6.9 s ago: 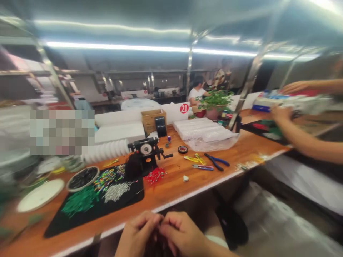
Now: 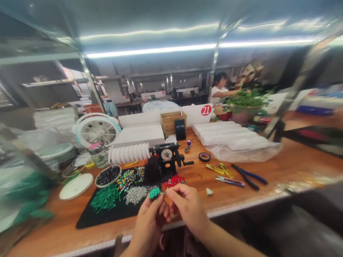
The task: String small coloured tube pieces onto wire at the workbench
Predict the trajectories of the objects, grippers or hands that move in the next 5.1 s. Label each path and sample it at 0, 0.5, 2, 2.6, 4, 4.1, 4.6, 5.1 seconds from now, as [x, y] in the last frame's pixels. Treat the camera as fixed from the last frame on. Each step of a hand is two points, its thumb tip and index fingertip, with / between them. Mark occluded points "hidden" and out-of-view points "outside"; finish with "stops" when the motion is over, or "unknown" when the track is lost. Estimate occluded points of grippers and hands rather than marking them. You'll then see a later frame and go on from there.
bunch of green tube pieces: [154, 193] [153, 193] [148, 193] [145, 193] [144, 194] [149, 194] [147, 188] [156, 197]
thin stringing wire: [165, 192] [166, 197] [162, 198] [160, 196] [162, 204] [166, 205] [173, 216] [165, 196]
left hand: [165, 196]/[161, 203] [163, 194]/[158, 205] [160, 194]/[158, 207] [156, 195]/[151, 200] [156, 196]/[153, 206] [159, 195]/[155, 207] [157, 189]/[156, 189] [167, 198]/[165, 208]
right hand: [167, 189]/[168, 199] [167, 196]/[170, 204] [162, 195]/[163, 206] [161, 196]/[164, 206] [166, 205]/[170, 214] [168, 205]/[170, 213] [174, 219]/[180, 224] [167, 193]/[168, 202]

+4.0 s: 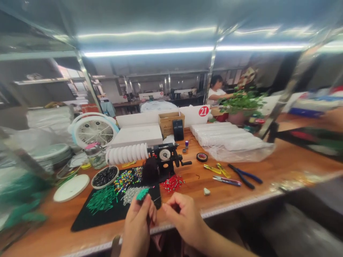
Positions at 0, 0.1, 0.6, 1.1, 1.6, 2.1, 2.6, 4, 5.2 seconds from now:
bunch of green tube pieces: [143, 194] [148, 194] [145, 188] [155, 197] [147, 193] [147, 190] [150, 195] [145, 218] [149, 245]
thin stringing wire: [160, 203] [164, 204] [171, 216] [164, 196] [166, 210] [167, 211] [165, 200] [164, 238] hidden
left hand: [154, 196]/[151, 206] [157, 195]/[154, 207] [155, 189]/[154, 189] [166, 198]/[163, 207] [157, 193]/[152, 203] [159, 192]/[153, 201] [163, 195]/[156, 207] [162, 210]/[159, 219] unknown
right hand: [164, 205]/[168, 214] [166, 205]/[168, 213] [173, 219]/[179, 224] [165, 193]/[166, 202] [167, 210]/[172, 216] [168, 210]/[173, 216] [165, 201]/[166, 204] [163, 240]/[169, 247] unknown

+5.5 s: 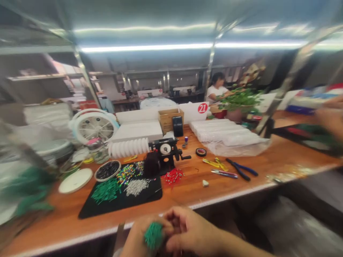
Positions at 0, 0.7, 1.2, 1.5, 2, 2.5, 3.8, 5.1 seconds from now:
bunch of green tube pieces: [153, 235] [93, 219] [102, 211] [104, 216] [153, 211] [149, 201] [138, 202] [158, 197]
thin stringing wire: hidden hidden hidden [160, 219] [169, 202] [166, 198] [161, 195] [164, 195]
left hand: [167, 231]/[163, 241] [103, 210]/[104, 209] [102, 208]/[104, 215] [117, 203]/[118, 211] [165, 201]/[164, 206] [167, 200]/[164, 210] [158, 195]/[157, 199] [168, 198]/[167, 209]
right hand: [170, 254]/[163, 222] [160, 247]/[169, 252] [161, 246]/[167, 247] [158, 217]/[165, 227] [170, 200]/[172, 210] [166, 194]/[167, 202] [160, 193]/[163, 201] [164, 192]/[166, 199]

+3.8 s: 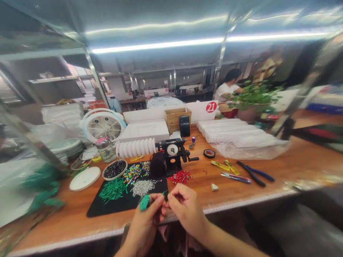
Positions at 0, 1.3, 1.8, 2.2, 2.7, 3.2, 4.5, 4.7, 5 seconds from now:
bunch of green tube pieces: [145, 203] [165, 198] [160, 197] [154, 195] [153, 196] [156, 199] [153, 197] [153, 195] [148, 189]
thin stringing wire: [168, 196] [171, 198] [168, 198] [166, 207] [165, 204] [165, 206] [170, 201] [168, 202] [169, 209]
left hand: [165, 197]/[164, 201] [175, 201]/[174, 212] [169, 200]/[169, 211] [165, 199]/[160, 208] [161, 198]/[160, 206] [165, 201]/[163, 206] [163, 198]/[160, 211] [163, 199]/[159, 211] [160, 191]/[155, 198]
right hand: [167, 194]/[170, 203] [171, 194]/[173, 201] [170, 195]/[171, 204] [167, 205]/[171, 215] [167, 203]/[172, 212] [166, 205]/[168, 216] [171, 198]/[173, 213] [170, 200]/[164, 220] [173, 208]/[174, 219]

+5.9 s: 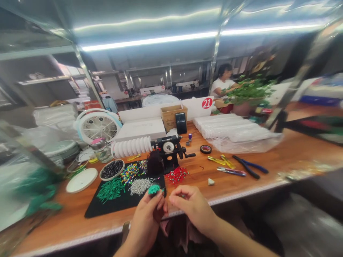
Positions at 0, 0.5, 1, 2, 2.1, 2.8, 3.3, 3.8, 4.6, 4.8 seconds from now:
bunch of green tube pieces: [154, 190] [148, 190] [154, 193] [161, 192] [160, 195] [157, 193] [154, 192] [153, 192] [157, 195] [144, 189]
thin stringing wire: [168, 198] [161, 198] [162, 194] [167, 193] [166, 194] [172, 198] [169, 195] [166, 192] [165, 206] [166, 207]
left hand: [164, 192]/[160, 199] [160, 193]/[155, 197] [160, 194]/[157, 203] [171, 195]/[169, 204] [171, 196]/[169, 204] [166, 196]/[163, 206] [163, 194]/[157, 203] [163, 195]/[158, 202] [166, 199]/[165, 200] [152, 189]/[147, 197]
right hand: [171, 199]/[171, 207] [163, 199]/[163, 203] [163, 193]/[165, 200] [167, 192]/[168, 200] [166, 192]/[167, 200] [172, 195]/[176, 204] [172, 196]/[172, 205] [170, 192]/[172, 203] [167, 205]/[170, 214] [171, 209]/[173, 214]

